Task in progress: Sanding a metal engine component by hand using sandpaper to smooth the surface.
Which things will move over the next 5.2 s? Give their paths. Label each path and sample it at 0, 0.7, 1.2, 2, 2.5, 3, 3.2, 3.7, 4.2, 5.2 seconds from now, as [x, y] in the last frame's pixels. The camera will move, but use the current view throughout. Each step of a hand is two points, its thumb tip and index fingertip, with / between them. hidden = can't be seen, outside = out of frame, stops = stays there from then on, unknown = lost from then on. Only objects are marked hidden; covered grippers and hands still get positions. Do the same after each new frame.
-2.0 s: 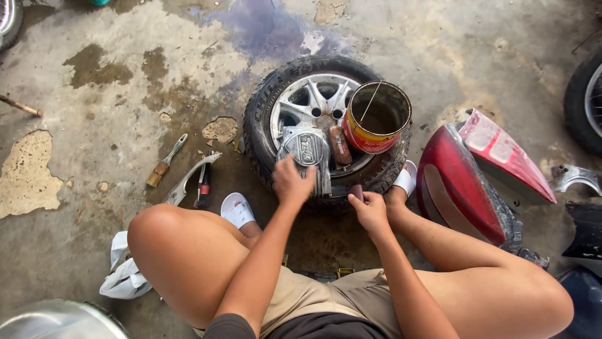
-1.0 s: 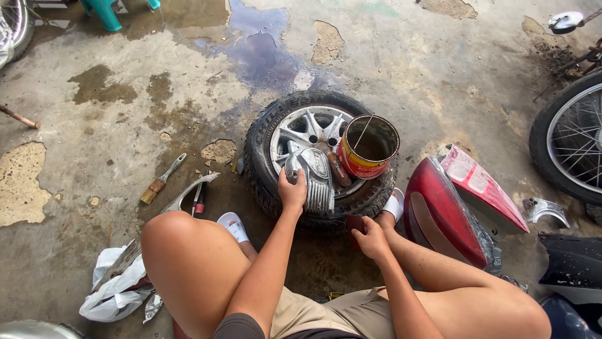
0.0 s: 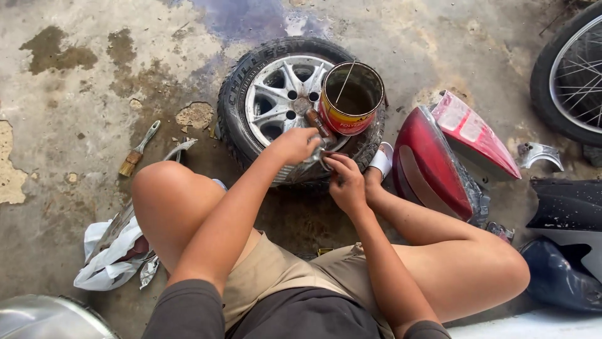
silver finned metal engine cover: [307, 164] [295, 165] [296, 166] [299, 173] [300, 175] [309, 173] [309, 170] [311, 164] [301, 173] [312, 154]
folded reddish-brown sandpaper: [327, 157] [316, 145] [313, 146] [323, 158] [324, 159] [335, 170] [334, 166] [325, 156] [318, 151] [338, 138]
left hand: [318, 140]/[317, 133] [311, 133]/[308, 127] [313, 136]/[309, 129] [312, 135]/[309, 127] [302, 130]/[302, 127] [305, 133]/[303, 127] [302, 131]/[300, 126] [302, 130]/[300, 126] [296, 129]/[302, 127] [302, 163]/[305, 144]
right hand: [334, 173]/[323, 159] [317, 169]/[304, 159] [311, 176]/[302, 163] [305, 185]/[308, 158] [303, 173]/[309, 149] [300, 175]/[316, 158] [294, 170]/[317, 157] [292, 168]/[317, 153] [299, 185]/[300, 153] [334, 159]/[332, 141]

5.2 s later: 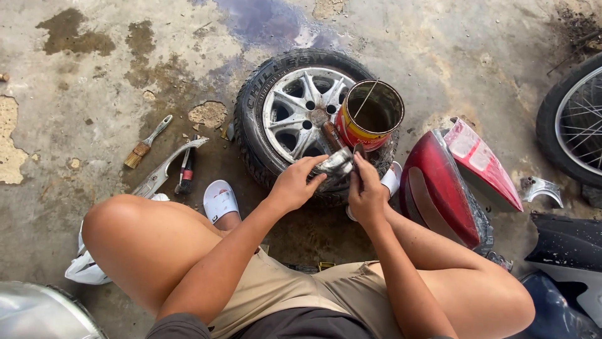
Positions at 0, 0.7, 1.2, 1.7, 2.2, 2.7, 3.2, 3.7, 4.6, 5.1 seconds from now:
silver finned metal engine cover: [333, 168] [332, 174] [348, 176] [346, 170] [348, 171] [348, 171] [345, 174] [342, 171] [345, 169] [347, 173]
folded reddish-brown sandpaper: [359, 153] [360, 159] [365, 160] [367, 163] [363, 170] [365, 169] [369, 166] [360, 166] [353, 177] [359, 178]
left hand: [323, 176]/[326, 157] [334, 174]/[331, 162] [342, 183]/[339, 167] [346, 186]/[348, 165] [347, 190]/[348, 170] [347, 192]/[349, 170] [346, 190]/[346, 171] [344, 189]/[345, 168] [345, 188]/[343, 170] [348, 194]/[345, 176]
right hand: [353, 174]/[353, 156] [337, 186]/[339, 161] [361, 176]/[356, 162] [362, 182]/[355, 175] [358, 194]/[353, 184] [361, 196]/[353, 181] [365, 189]/[357, 172] [362, 195]/[349, 176] [361, 193]/[346, 186] [359, 196]/[349, 187]

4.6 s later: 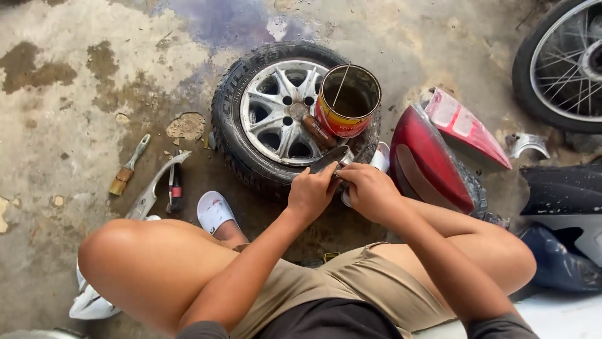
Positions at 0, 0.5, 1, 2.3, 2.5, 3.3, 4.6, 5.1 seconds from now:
silver finned metal engine cover: [335, 161] [337, 165] [336, 164] [338, 166] [339, 162] [336, 167] [315, 163] [316, 163]
folded reddish-brown sandpaper: [343, 168] [350, 168] [351, 159] [350, 165] hidden hidden [327, 164] [330, 162]
left hand: [337, 180]/[333, 163] [341, 185]/[336, 168] [340, 181]/[336, 162] [339, 185]/[338, 168] [339, 182]/[336, 167] [339, 179]/[331, 176] [320, 182]/[318, 160] [318, 182]/[315, 161]
right hand: [353, 182]/[338, 177] [352, 186]/[341, 178] [348, 177]/[342, 170] [348, 183]/[339, 176] [347, 186]/[338, 175] [351, 179]/[340, 168] [332, 179]/[324, 178] [337, 183]/[324, 169]

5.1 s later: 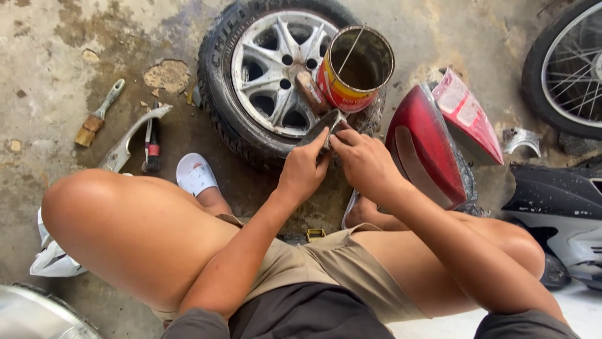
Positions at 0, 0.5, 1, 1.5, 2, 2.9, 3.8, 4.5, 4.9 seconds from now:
folded reddish-brown sandpaper: [340, 131] [334, 142] [347, 123] [344, 128] [337, 145] [349, 122] [351, 116] [344, 127] [351, 115]
right hand: [345, 154]/[333, 138] [339, 161]/[327, 155] [345, 148]/[339, 137] [346, 149]/[341, 143] [345, 167]/[337, 166] [350, 147]/[339, 134] [354, 137]/[346, 125] [348, 151]/[338, 139] [354, 134]/[347, 130]

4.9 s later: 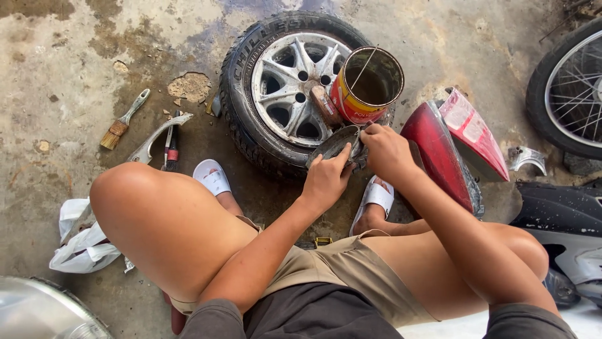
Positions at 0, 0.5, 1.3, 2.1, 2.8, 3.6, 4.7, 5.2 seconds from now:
right hand: [369, 144]/[363, 140] [367, 158]/[354, 144] [371, 142]/[362, 136] [367, 146]/[365, 136] [362, 150]/[359, 139] [361, 148]/[360, 138] [366, 159]/[361, 139] [369, 163]/[365, 138]

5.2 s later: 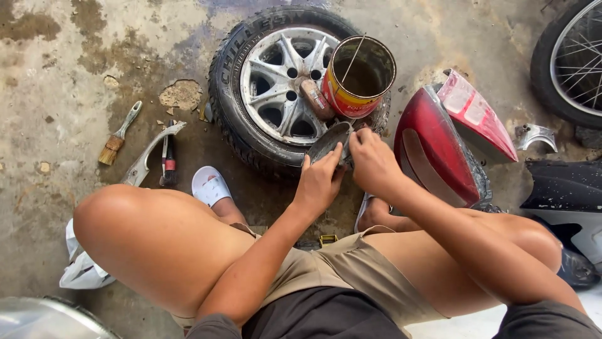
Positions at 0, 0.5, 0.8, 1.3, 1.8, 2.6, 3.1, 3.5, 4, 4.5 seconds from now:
folded reddish-brown sandpaper: [359, 128] [356, 127] [360, 125] [353, 136] [349, 148] [345, 139] [342, 136] [344, 141] [348, 135] [350, 139]
left hand: [345, 169]/[340, 143] [344, 164]/[337, 140] [344, 163]/[337, 140] [342, 163]/[336, 139] [336, 159]/[329, 136] [315, 169]/[319, 143] [324, 170]/[320, 144] [331, 167]/[329, 142] stops
right hand: [360, 159]/[354, 134] [358, 150]/[350, 129] [358, 153]/[350, 130] [361, 164]/[344, 143] [351, 163]/[344, 148] [345, 150]/[338, 135] [346, 153]/[335, 135] [344, 165]/[333, 148] [350, 161]/[337, 143] [354, 149]/[345, 133]

